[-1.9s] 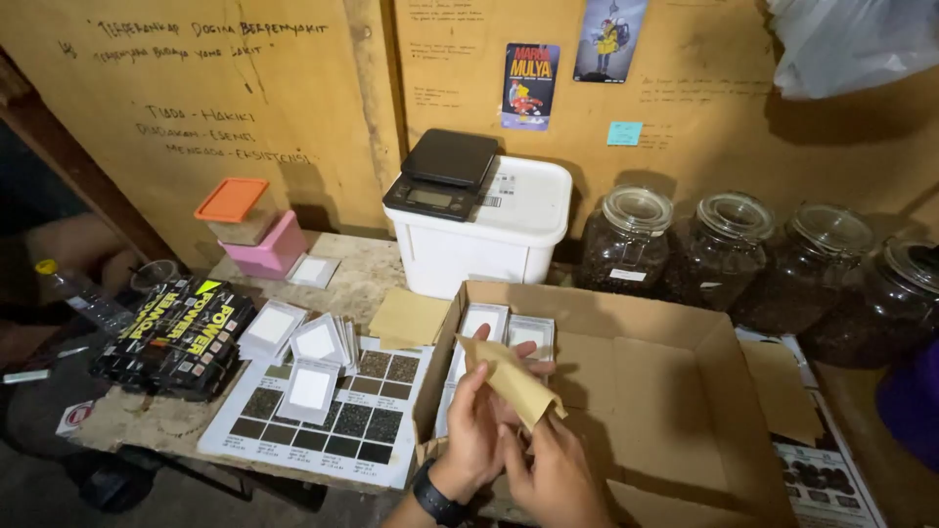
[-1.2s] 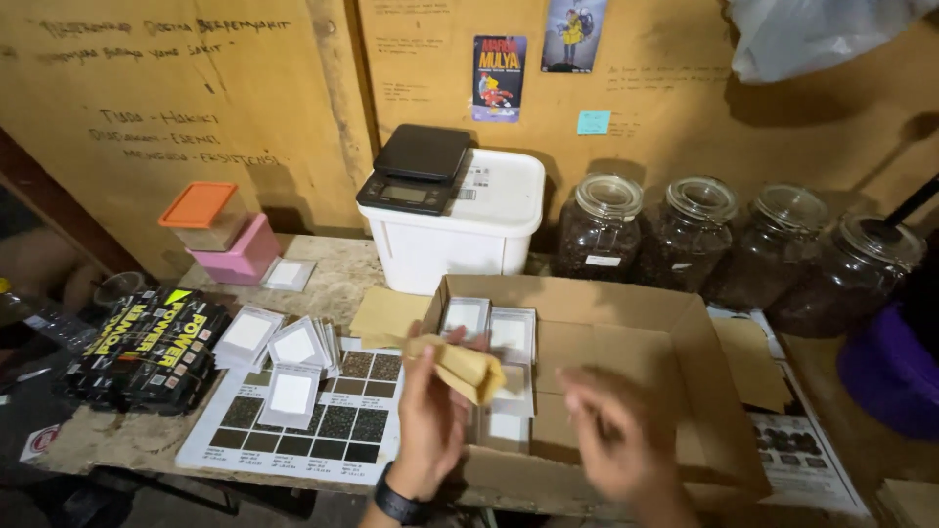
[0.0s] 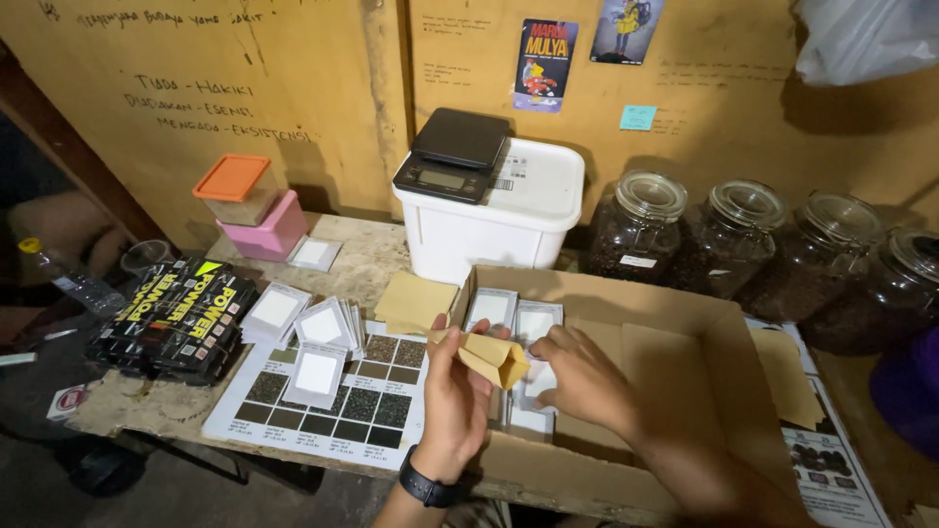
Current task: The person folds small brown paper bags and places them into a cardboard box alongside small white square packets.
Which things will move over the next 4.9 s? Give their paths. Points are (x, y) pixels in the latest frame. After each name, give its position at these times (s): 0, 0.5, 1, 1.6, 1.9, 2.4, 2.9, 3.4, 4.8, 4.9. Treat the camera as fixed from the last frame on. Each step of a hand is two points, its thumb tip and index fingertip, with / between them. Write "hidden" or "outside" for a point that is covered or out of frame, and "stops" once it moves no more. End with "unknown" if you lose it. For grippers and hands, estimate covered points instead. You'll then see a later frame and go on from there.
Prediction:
brown paper bag: (486, 356) (487, 353) (473, 342) (487, 349) (485, 349) (480, 347) (473, 342) (488, 343) (519, 346) (528, 330)
white square packet: (538, 378) (563, 355) (555, 351) (551, 353) (554, 352) (556, 353) (544, 346) hidden hidden hidden
left hand: (454, 332)/(447, 316) (456, 333)/(438, 312) (459, 338)/(420, 312) (504, 359)/(422, 315) (505, 357)/(421, 314) (494, 354)/(422, 314) (470, 348)/(426, 310) (482, 345)/(449, 303) (491, 340)/(495, 319) (508, 343)/(519, 329)
right hand: (535, 407)/(532, 358) (561, 366)/(550, 354) (546, 359)/(532, 342) (562, 355)/(539, 339) (562, 352)/(547, 336) (553, 359)/(554, 345) (559, 348)/(553, 342) (540, 377)/(533, 357) (559, 347)/(542, 340) (559, 346)/(559, 327)

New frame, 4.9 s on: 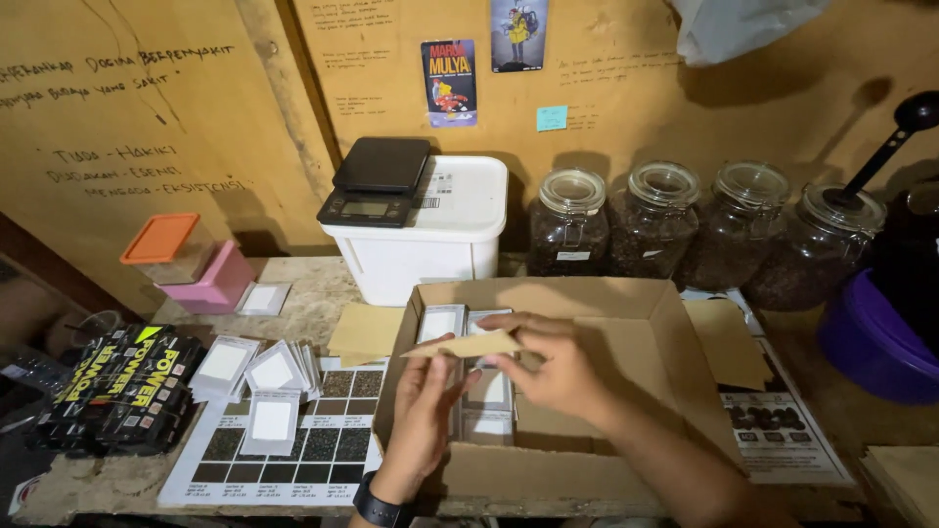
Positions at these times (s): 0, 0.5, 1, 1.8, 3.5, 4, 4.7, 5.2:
brown paper bag: (464, 346) (498, 363) (495, 379) (574, 405) outside outside hidden hidden
left hand: (443, 362)/(457, 346) (489, 381)/(485, 363) (496, 398)/(487, 363) (612, 463)/(596, 428) unknown
right hand: (490, 358)/(486, 339) (497, 347)/(503, 306) (492, 359)/(504, 333) (649, 449)/(623, 429) outside outside outside (734, 389)/(717, 358)

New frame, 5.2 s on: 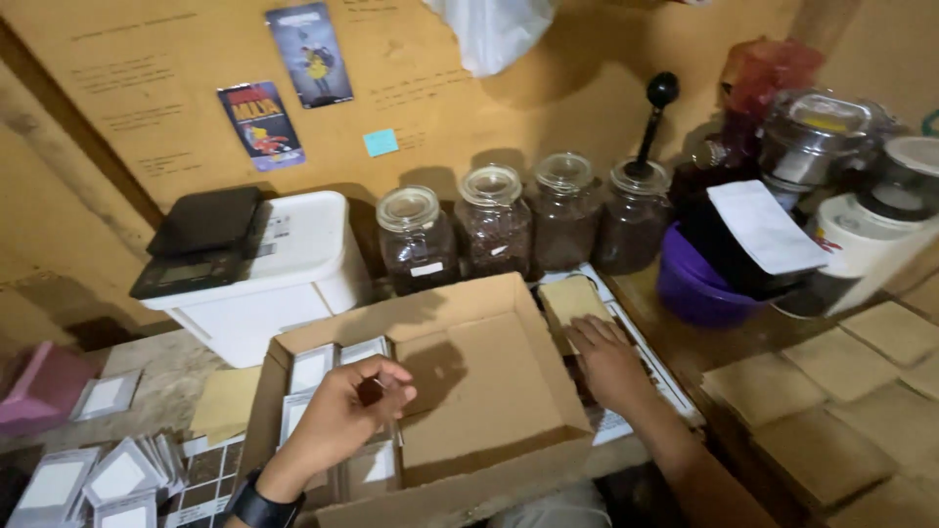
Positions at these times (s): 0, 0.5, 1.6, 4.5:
brown paper bag: (575, 308) (571, 306) (402, 381) (396, 390)
left hand: (412, 390)/(410, 389) (388, 425)/(407, 395) (336, 412)/(331, 429) (343, 384)/(333, 411)
right hand: (583, 353)/(565, 329) (597, 335)/(579, 328) (433, 377)/(426, 364) (428, 388)/(423, 380)

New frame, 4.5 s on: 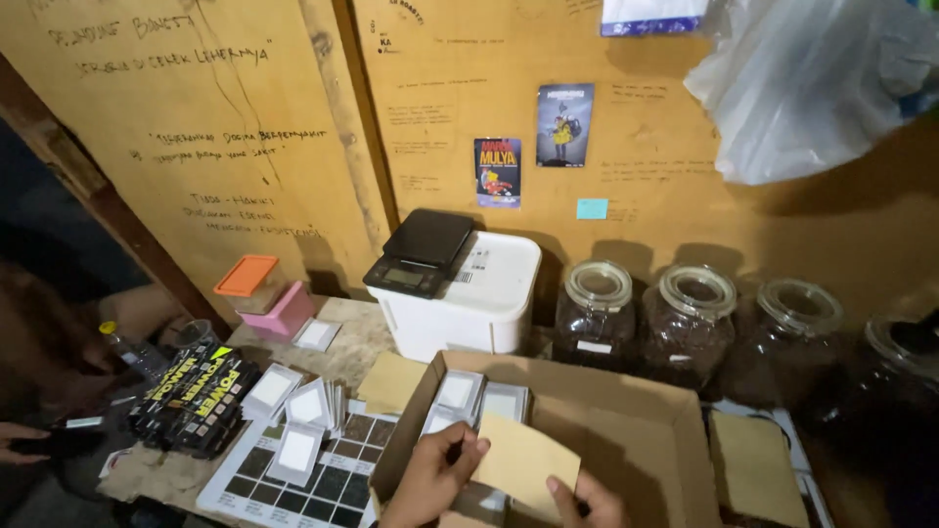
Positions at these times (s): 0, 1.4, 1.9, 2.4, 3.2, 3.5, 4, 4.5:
brown paper bag: (525, 463) (522, 467) (526, 469) (525, 466) (526, 477) (515, 472) (507, 475) (479, 469)
left hand: (485, 440)/(469, 461) (469, 458)/(467, 473) (471, 456)/(472, 467) (471, 455)/(468, 471) outside/(504, 512) outside/(508, 518) (504, 515)/outside (488, 502)/(484, 520)
right hand: (555, 478)/(551, 463) (558, 477)/(575, 527) (560, 481)/(559, 485) (562, 477)/(562, 496) (562, 514)/(543, 504) outside/(534, 506) outside/(534, 508) (511, 525)/outside

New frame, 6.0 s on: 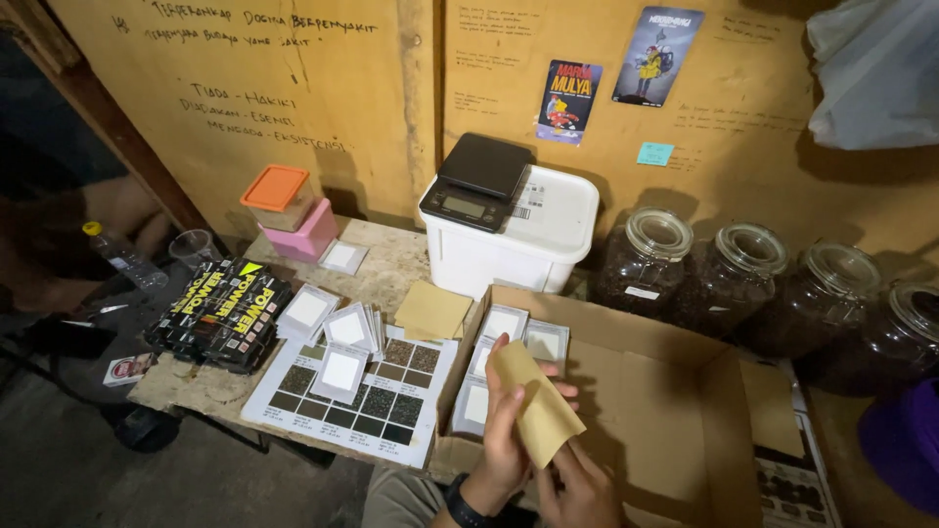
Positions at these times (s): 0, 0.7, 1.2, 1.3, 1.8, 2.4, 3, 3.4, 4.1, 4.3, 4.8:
brown paper bag: (534, 403) (529, 407) (526, 409) (527, 413) (529, 412) (495, 375) (487, 376) (491, 371) (492, 367) (492, 362) (486, 355)
white square packet: (544, 343) (544, 343) (544, 343) (544, 343) (544, 343) (544, 343) (544, 343) (544, 340) (564, 324) (566, 322) (563, 357)
left hand: (520, 386)/(509, 336) (499, 401)/(501, 346) (496, 395)/(507, 345) (505, 399)/(511, 346) (509, 403)/(507, 347) (469, 355)/(475, 333) (459, 357)/(469, 334) (465, 353)/(473, 332) (457, 348)/(471, 339) (455, 350)/(460, 331) (452, 346)/(462, 339)
right hand: (542, 458)/(542, 426) (528, 462)/(530, 436) (520, 466)/(519, 448) (518, 466)/(520, 437) (512, 463)/(522, 416) (569, 450)/(556, 416) (540, 377)/(532, 351) (556, 378)/(540, 359) (585, 320)/(581, 311) (590, 322)/(576, 309) (552, 371)/(548, 350)

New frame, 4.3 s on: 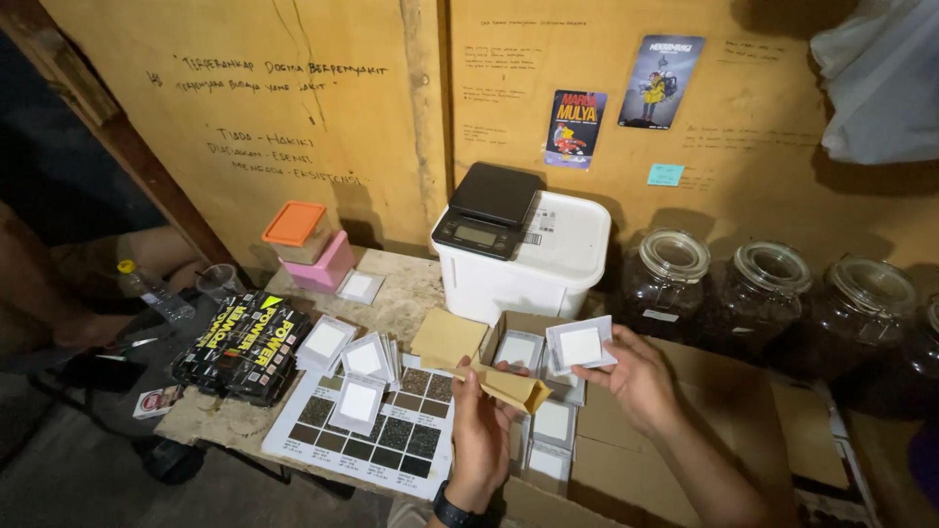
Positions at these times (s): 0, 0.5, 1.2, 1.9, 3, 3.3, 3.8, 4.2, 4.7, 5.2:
brown paper bag: (508, 387) (501, 380) (498, 377) (498, 378) (498, 380) (510, 383) (515, 384) (553, 361) (571, 398) (551, 409)
white square packet: (581, 345) (591, 385) (575, 397) (579, 403) (544, 396) hidden hidden hidden hidden hidden
left hand: (470, 376)/(475, 356) (467, 371)/(477, 364) (469, 374)/(470, 359) (478, 380)/(458, 352) (465, 374)/(484, 362) (477, 376)/(489, 354) (496, 375)/(503, 356) (542, 383)/(546, 366) (577, 433)/(566, 379) (535, 382)/(548, 404)
right hand: (606, 343)/(592, 331) (568, 395)/(564, 373) (555, 395)/(557, 386) (561, 395)/(554, 393) (548, 394)/(551, 390) (540, 407)/(534, 389) (537, 416)/(523, 383) (575, 371)/(577, 351) (571, 375)/(584, 340) (558, 383)/(558, 392)

